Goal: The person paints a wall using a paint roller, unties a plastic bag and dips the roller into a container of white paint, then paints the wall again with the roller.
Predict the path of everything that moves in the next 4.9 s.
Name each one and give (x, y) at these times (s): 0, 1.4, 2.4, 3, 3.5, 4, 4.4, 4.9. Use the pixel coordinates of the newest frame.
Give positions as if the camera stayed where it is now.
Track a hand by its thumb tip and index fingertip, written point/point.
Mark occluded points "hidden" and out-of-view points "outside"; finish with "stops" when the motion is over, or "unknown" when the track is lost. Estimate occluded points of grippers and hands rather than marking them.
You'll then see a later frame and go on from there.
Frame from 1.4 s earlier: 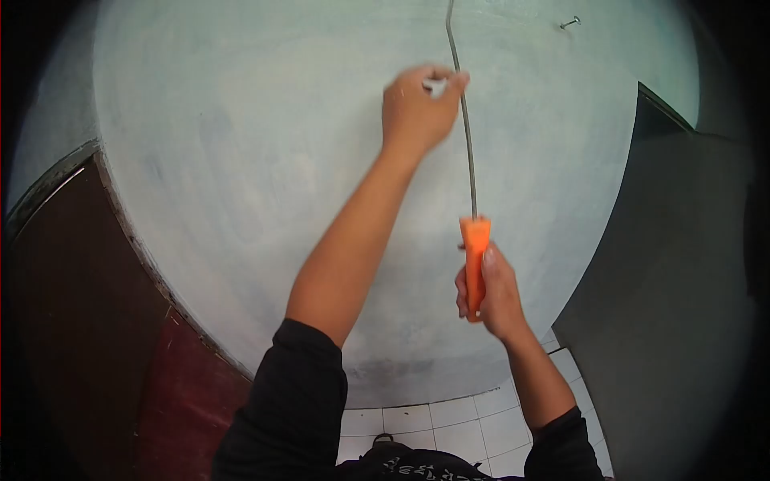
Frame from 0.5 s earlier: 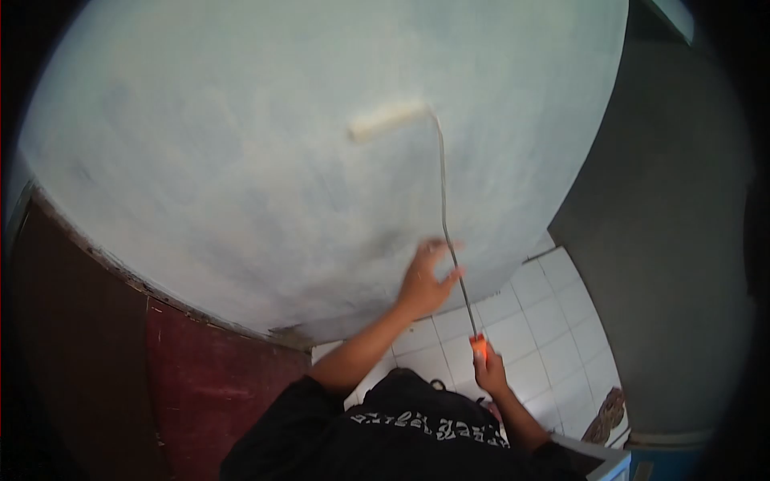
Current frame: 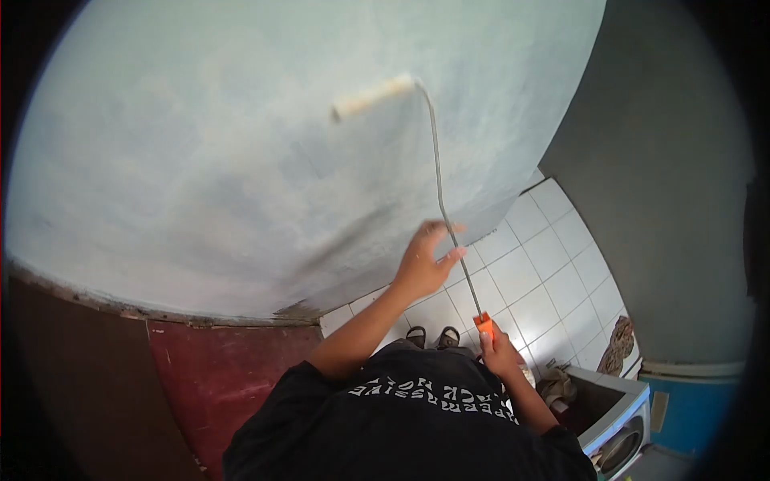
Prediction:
paint roller with orange handle: (443, 214) (459, 286) (456, 279) (458, 281) (454, 283) (454, 281) (455, 280) (457, 289)
left hand: (461, 251)/(460, 229) (464, 287)/(464, 285) (460, 285)/(459, 283) (458, 282)/(454, 285) (452, 284)/(446, 288) (452, 291)/(455, 294) (461, 283)/(463, 282) (459, 282)/(454, 283)
right hand: (482, 333)/(477, 322) (484, 344)/(489, 354) (493, 346)/(496, 356) (486, 337)/(489, 346) (470, 319)/(476, 331) (494, 367)/(497, 367) (496, 363)/(503, 367) (478, 341)/(483, 350)

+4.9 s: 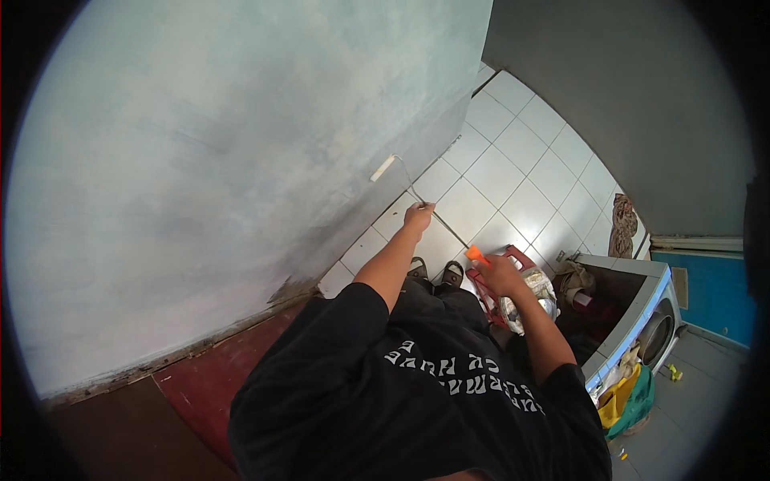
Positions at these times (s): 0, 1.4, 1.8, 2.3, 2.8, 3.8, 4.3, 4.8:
paint roller with orange handle: (433, 212) (434, 213) (427, 200) (327, 82) hidden hidden (96, 23) hidden
left hand: (434, 203)/(430, 205) (437, 213)/(431, 211) (452, 218)/(440, 208) (378, 125)/(360, 102) unknown
right hand: (475, 264)/(484, 271) (478, 262)/(485, 266) (508, 290)/(509, 283) (459, 241)/(461, 232) (283, 3)/(330, 30) (360, 165)/(353, 145) (294, 192)/(290, 169) (278, 180)/(275, 144)

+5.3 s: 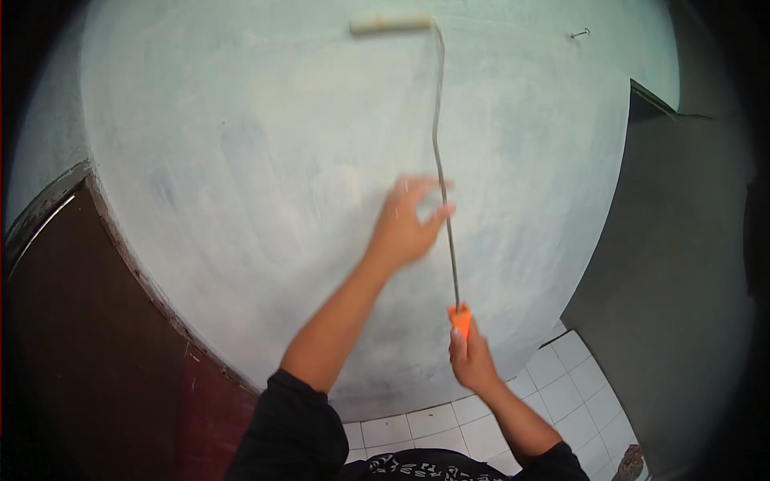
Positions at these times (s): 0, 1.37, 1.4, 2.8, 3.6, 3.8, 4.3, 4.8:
paint roller with orange handle: (440, 174) (450, 406) (450, 408) (458, 409) (452, 412) (455, 409) (446, 410) (444, 412)
left hand: (449, 211)/(446, 187) (458, 429)/(460, 421) (458, 429)/(460, 422) (464, 414)/(464, 416) (454, 414)/(451, 419) (458, 412)/(456, 416) (444, 416)/(439, 419) (439, 412)/(436, 420)
right hand: (455, 333)/(455, 314) (464, 480)/outside outside (479, 457)/(481, 467) (469, 448)/(470, 462) (478, 452)/(477, 467) (452, 434)/(455, 448) (457, 462)/(461, 473)

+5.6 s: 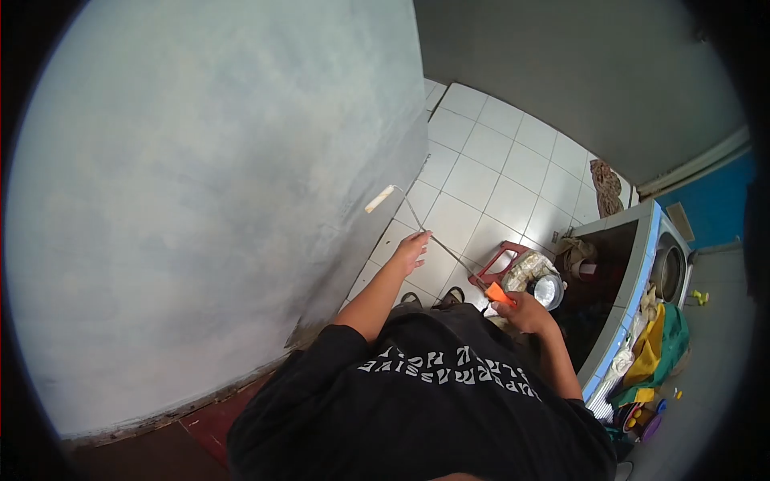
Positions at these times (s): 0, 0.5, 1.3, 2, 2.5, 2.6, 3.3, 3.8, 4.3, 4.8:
paint roller with orange handle: (433, 238) (502, 224) (551, 279) (572, 306) (562, 295) (556, 297) (529, 304) (522, 298) (514, 286) (510, 281)
left hand: (430, 232)/(430, 236) (505, 214)/(502, 218) (542, 243)/(536, 246) (584, 246)/(577, 245) (589, 234)/(582, 234) (589, 237)/(582, 237) (574, 262)/(568, 259) (560, 273)/(561, 269) (552, 277)/(552, 271) (551, 275)/(551, 271)
right hand: (494, 306)/(502, 302) (537, 320)/(541, 319) (513, 331)/(508, 341) (534, 336)/(526, 344) (523, 277)/(510, 281) (517, 272)/(505, 276) (505, 270)/(493, 269) (507, 261)/(498, 261) (495, 246)/(487, 248) (492, 241)/(484, 250)

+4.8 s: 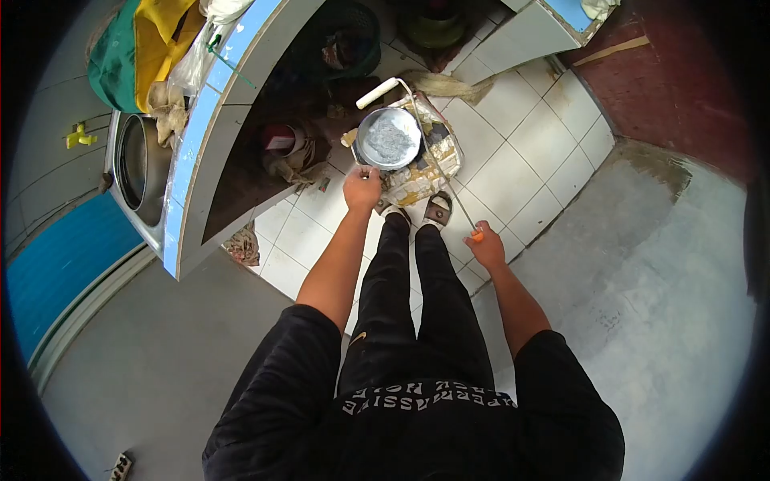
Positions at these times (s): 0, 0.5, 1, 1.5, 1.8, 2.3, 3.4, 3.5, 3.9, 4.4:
paint roller with orange handle: (436, 162) (436, 162) (448, 173) stops
plastic bag of white paint: (223, 8) (223, 8) (223, 8) (223, 8) (223, 8) outside hidden hidden hidden (236, 135)
left hand: (375, 168)/(372, 174) (374, 167)/(372, 173) (368, 190)/(350, 185) (321, 204)/(315, 202) (284, 181)/(283, 180) (271, 181)/(269, 179) (141, 118)/(139, 112) (130, 83)/(117, 72) unknown
right hand: (466, 238)/(477, 226) (460, 229)/(472, 214) (464, 222)/(484, 192) (392, 110)/(416, 74) (266, 0)/outside outside unknown

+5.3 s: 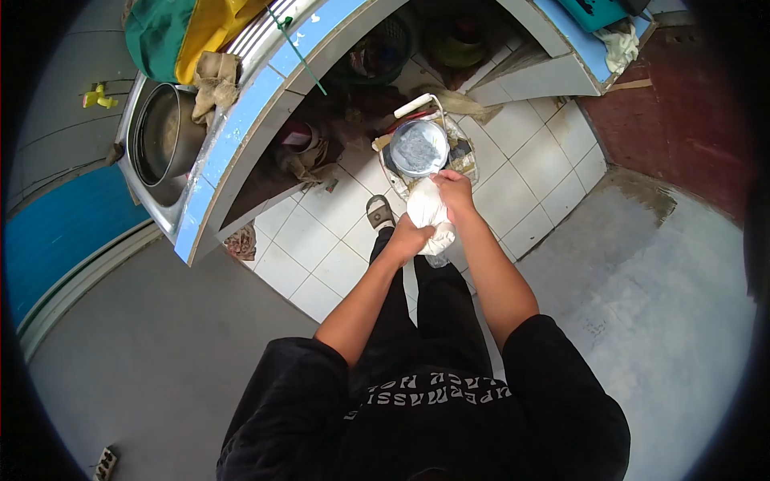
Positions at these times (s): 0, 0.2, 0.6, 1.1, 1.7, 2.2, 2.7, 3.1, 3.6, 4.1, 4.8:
plastic bag of white paint: (428, 213) (428, 208) (430, 198) (430, 202) (423, 197) (423, 193) (421, 197) (417, 194) (416, 197) (415, 197) (420, 211)
left hand: (433, 231)/(434, 210) (433, 222)/(435, 204) (436, 213)/(437, 196) (435, 212)/(437, 195) (429, 211)/(433, 198) (430, 209)/(433, 197) (428, 211)/(430, 198) (424, 208)/(425, 194) (422, 212)/(423, 198) (423, 213)/(423, 199) (429, 221)/(430, 209)
right hand: (430, 174)/(433, 174) (427, 169)/(429, 170) (426, 159)/(429, 162) (425, 167)/(425, 174) (419, 165)/(419, 173) (421, 163)/(423, 167) (419, 166)/(423, 168) (416, 163)/(421, 165) (417, 167)/(422, 168) (417, 164)/(423, 166) (417, 177)/(427, 177)

